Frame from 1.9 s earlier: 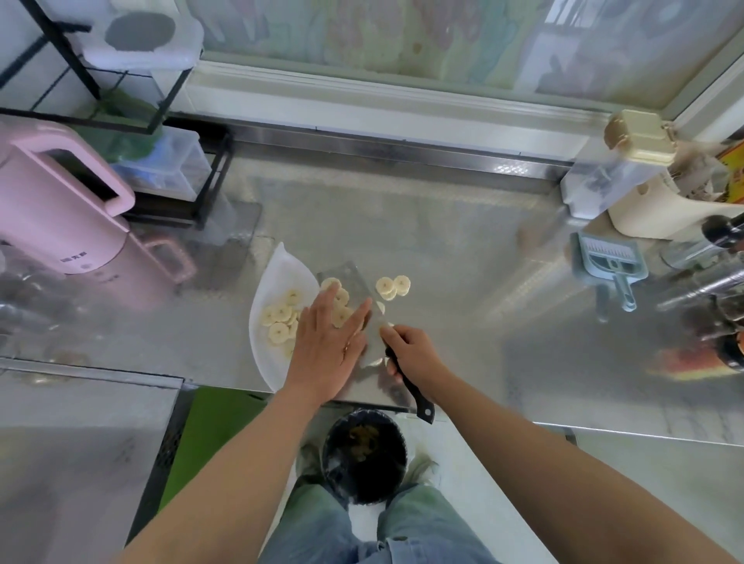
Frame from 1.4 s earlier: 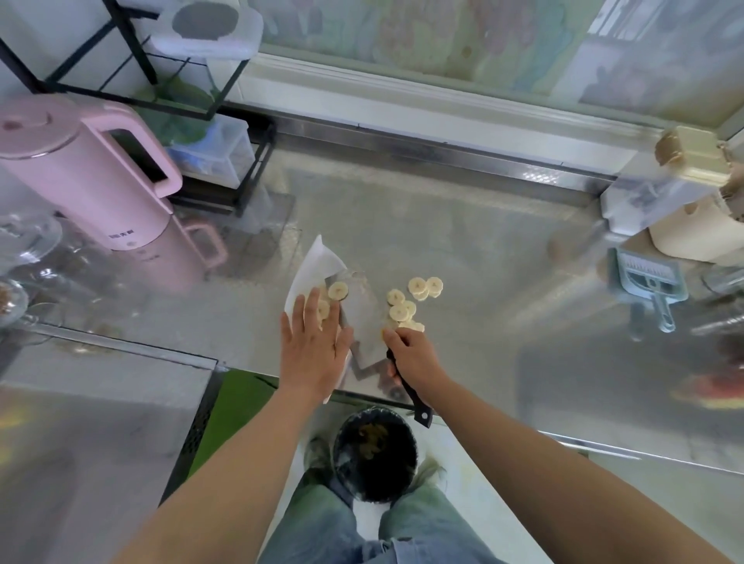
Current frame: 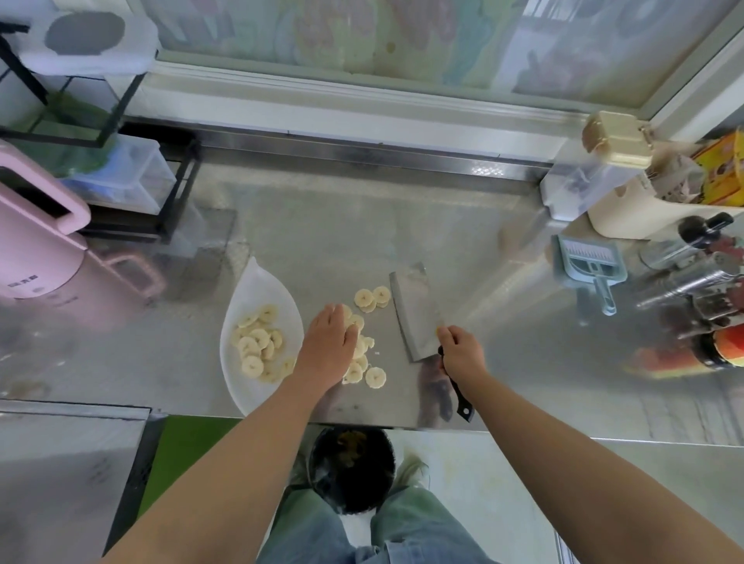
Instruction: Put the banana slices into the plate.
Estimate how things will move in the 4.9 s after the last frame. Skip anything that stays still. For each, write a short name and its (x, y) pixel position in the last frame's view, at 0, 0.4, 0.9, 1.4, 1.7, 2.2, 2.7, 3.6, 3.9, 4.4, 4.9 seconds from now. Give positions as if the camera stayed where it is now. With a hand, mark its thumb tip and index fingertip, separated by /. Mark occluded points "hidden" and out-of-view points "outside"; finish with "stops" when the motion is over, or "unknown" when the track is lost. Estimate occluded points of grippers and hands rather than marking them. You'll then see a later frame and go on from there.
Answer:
cleaver with black handle: (420, 322) (394, 327) (381, 333) (365, 334) (328, 354) (357, 340) (401, 361) (394, 361) (391, 363) (388, 361) (385, 358)
bunch of banana slices: (358, 343) (356, 330) (349, 316) (330, 302) (275, 326) (349, 345) (349, 345) (349, 345) (349, 345) (349, 345) (363, 343)
left hand: (352, 324)/(342, 303) (344, 326)/(336, 303) (346, 325)/(343, 312) (324, 319)/(320, 293) (305, 341)/(295, 310) (306, 343)/(294, 314) (350, 358)/(332, 332) (345, 362)/(329, 337) (345, 361)/(336, 341) (346, 360)/(340, 340) (363, 352)/(361, 340)
right hand: (442, 327)/(443, 349) (412, 332)/(421, 351) (401, 335)/(407, 355) (390, 336)/(399, 357) (350, 349)/(362, 370) (381, 347)/(386, 370) (422, 369)/(428, 393) (416, 369)/(421, 396) (412, 372)/(418, 399) (406, 369)/(417, 394) (401, 364)/(408, 385)

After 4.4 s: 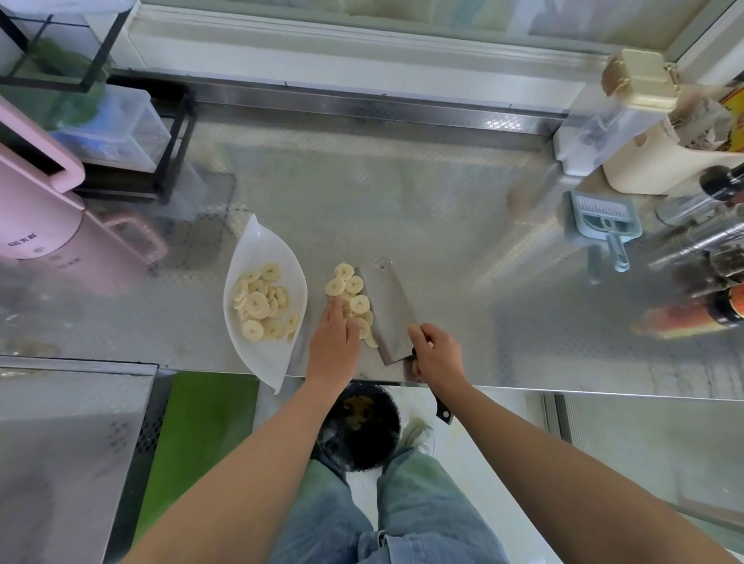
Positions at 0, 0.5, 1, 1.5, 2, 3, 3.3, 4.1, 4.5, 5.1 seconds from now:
cleaver with black handle: (393, 319) (390, 315) (387, 315) (351, 296) (312, 302) (385, 283) (371, 279) (359, 276) (305, 291) (330, 296)
bunch of banana slices: (353, 301) (368, 299) (367, 292) (331, 269) (265, 288) (346, 287) (349, 281) (338, 257) (270, 278) (284, 275)
left hand: (351, 316)/(344, 298) (368, 309)/(366, 297) (373, 313)/(361, 281) (336, 297)/(340, 260) (282, 318)/(280, 288) (336, 301)/(328, 269) (339, 305)/(336, 268) (348, 281)/(347, 249) (292, 314)/(281, 278) (290, 289)/(275, 260)
right hand: (411, 326)/(422, 350) (406, 321)/(414, 341) (405, 319)/(412, 341) (363, 299)/(369, 322) (336, 303)/(341, 326) (406, 289)/(409, 311) (391, 289)/(398, 311) (375, 282)/(381, 302) (326, 292)/(331, 314) (352, 298)/(359, 315)

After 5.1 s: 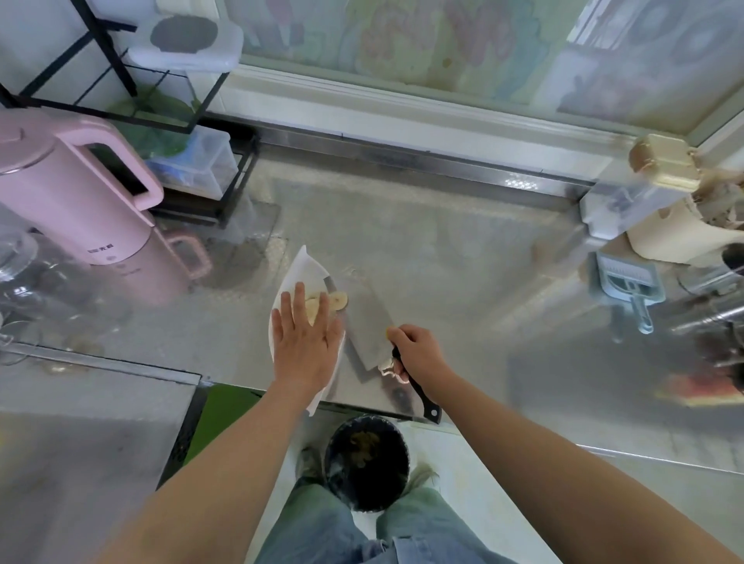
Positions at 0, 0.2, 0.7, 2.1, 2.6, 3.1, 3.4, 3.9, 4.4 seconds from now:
cleaver with black handle: (370, 328) (376, 334) (403, 332) (453, 411) (451, 408) (445, 403) (446, 392) (477, 339) (468, 333)
bunch of banana slices: (325, 303) (325, 309) (306, 324) stops
left hand: (336, 317)/(323, 288) (362, 325)/(359, 295) (356, 334)/(355, 315) (392, 386)/(393, 365) (395, 372)/(395, 355) (393, 367)/(393, 352) (393, 362)/(396, 348) (394, 357)/(396, 337) (386, 372)/(389, 364)
right hand: (390, 332)/(395, 349) (392, 334)/(396, 354) (426, 347)/(428, 368) (478, 434)/(478, 455) (477, 426)/(478, 448) (471, 421)/(473, 443) (474, 413)/(478, 434) (480, 374)/(483, 371) (481, 380)/(490, 353)

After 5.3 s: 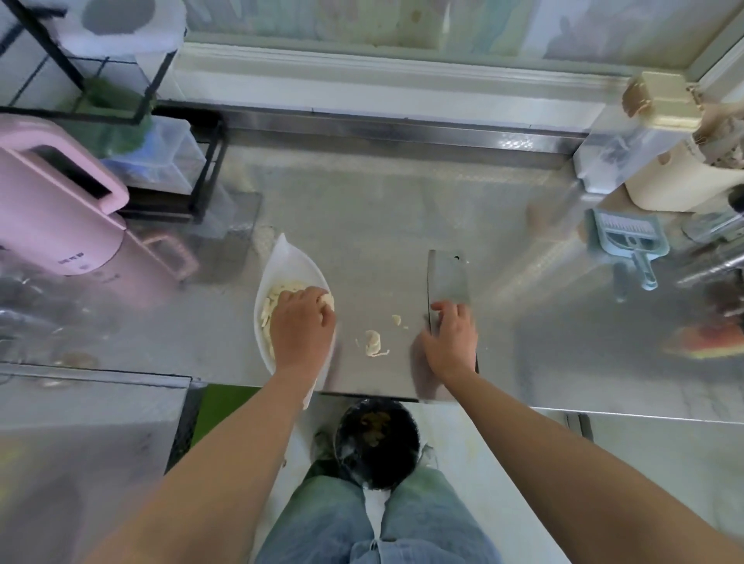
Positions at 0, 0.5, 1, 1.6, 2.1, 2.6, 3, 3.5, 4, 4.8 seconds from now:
small banana piece: (373, 343) (369, 340) (360, 342) (366, 347) (381, 338) (294, 326) hidden hidden hidden hidden
left hand: (320, 303)/(322, 298) (294, 333)/(291, 316) (291, 337)/(288, 316) (292, 341)/(284, 316) (316, 335)/(326, 320) (285, 335)/(286, 318) (285, 335)/(278, 314) (283, 333)/(250, 317) (282, 329)/(253, 316) (282, 331)/(257, 316)
right hand: (428, 330)/(433, 309) (367, 340)/(372, 324) (371, 345)/(369, 329) (374, 345)/(368, 334) (393, 337)/(380, 328) (318, 329)/(305, 318) (322, 327)/(318, 320) (397, 314)/(394, 308) (400, 322)/(397, 318) (325, 310)/(326, 300)

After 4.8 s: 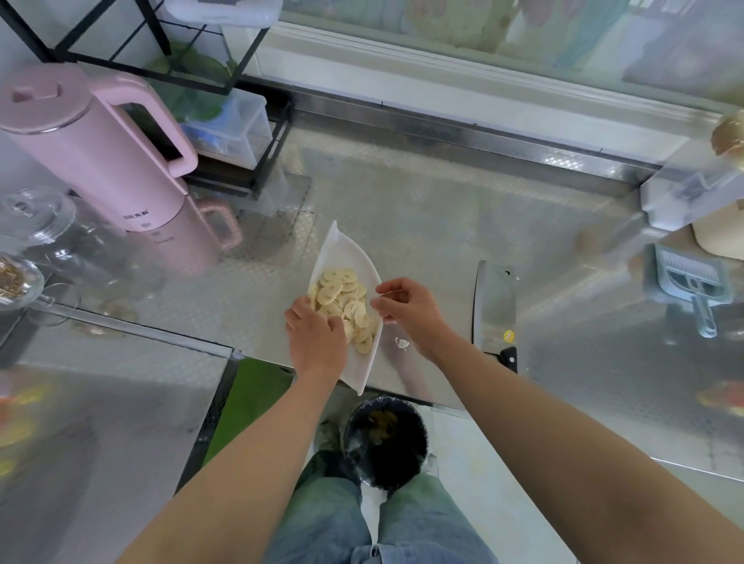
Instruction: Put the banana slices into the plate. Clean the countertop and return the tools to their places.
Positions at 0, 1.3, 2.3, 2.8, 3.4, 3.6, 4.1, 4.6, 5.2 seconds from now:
cleaver with black handle: (496, 314) (496, 314) (496, 314) (496, 314) (496, 314) (496, 314) (490, 318) (340, 308) (436, 331)
white leaf-shaped plate: (346, 303) (395, 290) (724, 418) (728, 407) outside outside stops
bunch of banana slices: (344, 303) (392, 291) (732, 419) (728, 407) outside outside stops
left hand: (329, 318)/(306, 300) (369, 322)/(359, 307) (700, 441)/(699, 446) (730, 456)/outside (636, 399)/(647, 401) (561, 369)/(581, 371) (364, 342)/(369, 335) (293, 348)/(298, 344) (318, 348)/(318, 336)
right hand: (375, 305)/(378, 295) (406, 338)/(412, 315) (730, 471)/(723, 452) outside outside (610, 374)/(605, 354) (485, 375)/(505, 363) (344, 338)/(348, 347) (438, 363)/(437, 367)

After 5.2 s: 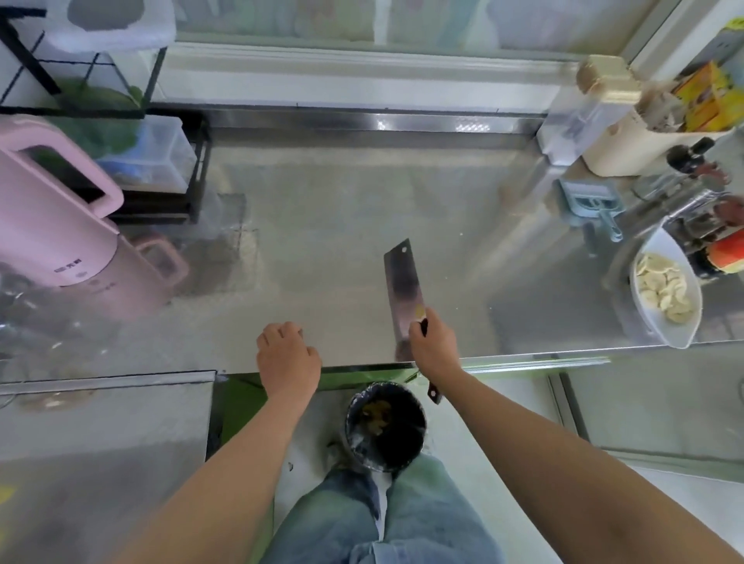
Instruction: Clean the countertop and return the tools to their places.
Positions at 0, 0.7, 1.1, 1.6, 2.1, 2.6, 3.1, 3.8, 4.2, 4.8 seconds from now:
cleaver with black handle: (406, 298) (369, 303) (408, 299) (497, 266) (482, 304) (490, 309) (560, 336) (503, 313) (522, 269) (449, 261)
left hand: (303, 343)/(299, 332) (337, 338)/(331, 324) (348, 336)/(341, 323) (388, 325)/(382, 311) (388, 325)/(381, 304) (391, 325)/(382, 301) (399, 327)/(388, 305) (394, 322)/(383, 291) (399, 314)/(387, 294) (387, 301)/(380, 283)
right hand: (416, 323)/(416, 327) (393, 334)/(393, 339) (426, 328)/(422, 331) (507, 298)/(508, 306) (494, 332)/(495, 345) (498, 330)/(499, 345) (553, 366)/(550, 378) (505, 338)/(507, 356) (540, 278)/(531, 295) (478, 267)/(484, 280)

